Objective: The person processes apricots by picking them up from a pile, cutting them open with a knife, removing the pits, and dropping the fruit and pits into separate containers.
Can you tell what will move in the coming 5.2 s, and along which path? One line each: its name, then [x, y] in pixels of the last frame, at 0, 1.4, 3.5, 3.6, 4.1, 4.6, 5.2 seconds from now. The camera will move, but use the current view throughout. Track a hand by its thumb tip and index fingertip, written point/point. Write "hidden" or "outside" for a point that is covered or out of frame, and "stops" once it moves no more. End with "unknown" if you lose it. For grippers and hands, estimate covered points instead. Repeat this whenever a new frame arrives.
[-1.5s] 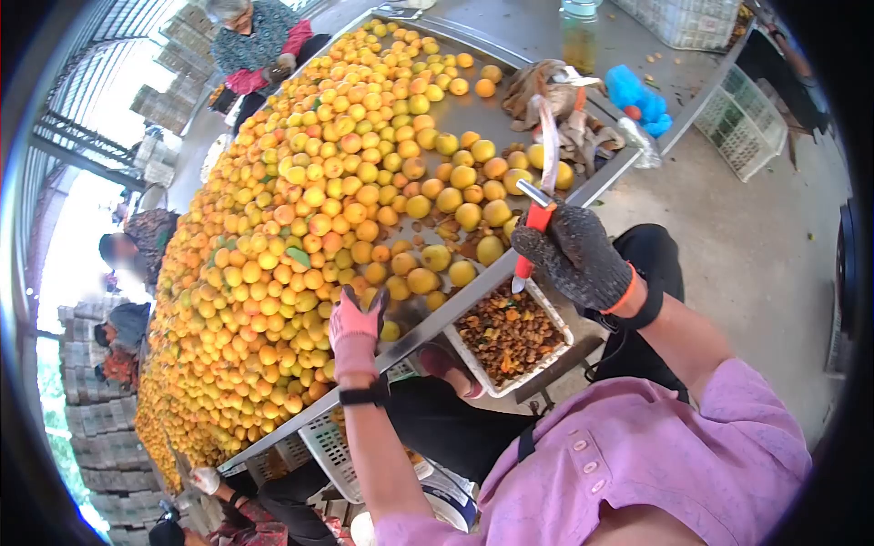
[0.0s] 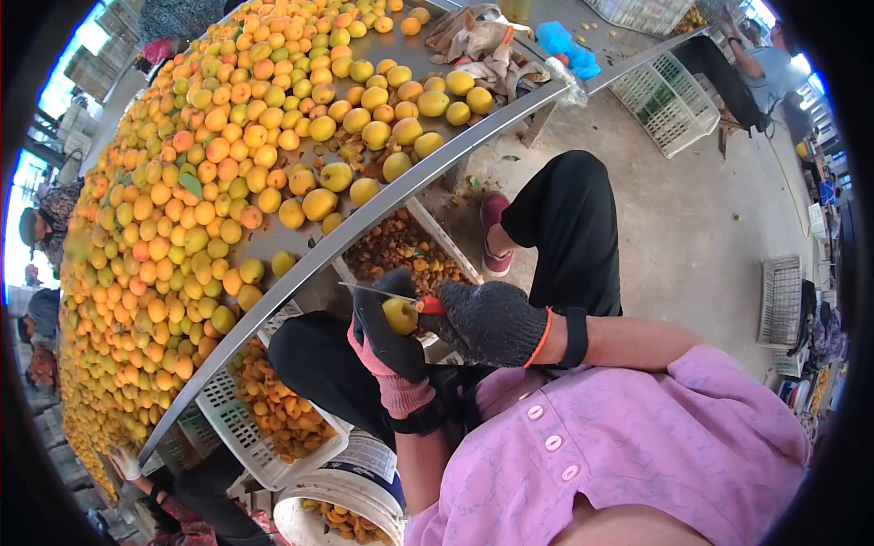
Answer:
red-handled curved knife: [415, 302] [424, 291] [438, 319] [442, 318] [463, 267] [473, 250] [462, 254]
yellow apricot: [399, 315] [362, 305] [409, 308] [416, 303] [455, 243] [471, 224] [435, 242]
left hand: [385, 292]/[383, 276] [382, 290]/[326, 282] [419, 279]/[357, 255] [423, 273]/[363, 254] [419, 237]/[421, 204] [481, 227]/[433, 189] [443, 250]/[425, 227]
right hand: [432, 327]/[447, 304] [452, 330]/[441, 324] [469, 349]/[479, 327] [473, 348]/[484, 324] [491, 306]/[492, 283] [501, 287]/[489, 275] [484, 292]/[479, 282]

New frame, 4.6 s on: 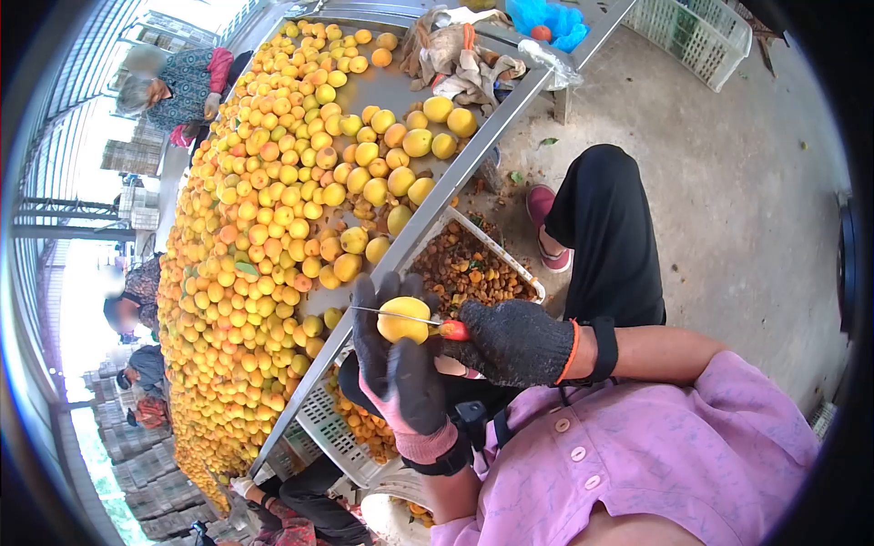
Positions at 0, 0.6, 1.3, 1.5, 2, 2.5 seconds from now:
red-handled curved knife: [434, 324] [427, 327] [389, 326] [350, 312] [313, 213] [286, 195]
yellow apricot: [404, 321] [396, 326] [356, 327] [317, 315] [264, 259] [300, 257]
left hand: [403, 330]/[373, 293] [394, 338]/[394, 308] [363, 313]/[355, 303] [319, 299]/[317, 292] [253, 259]/[279, 239] [297, 249]/[302, 234]
right hand: [459, 357]/[457, 341] [447, 360]/[449, 347] [427, 351]/[415, 330] [393, 323]/[377, 301] [324, 241]/[332, 223] [290, 221]/[303, 217]

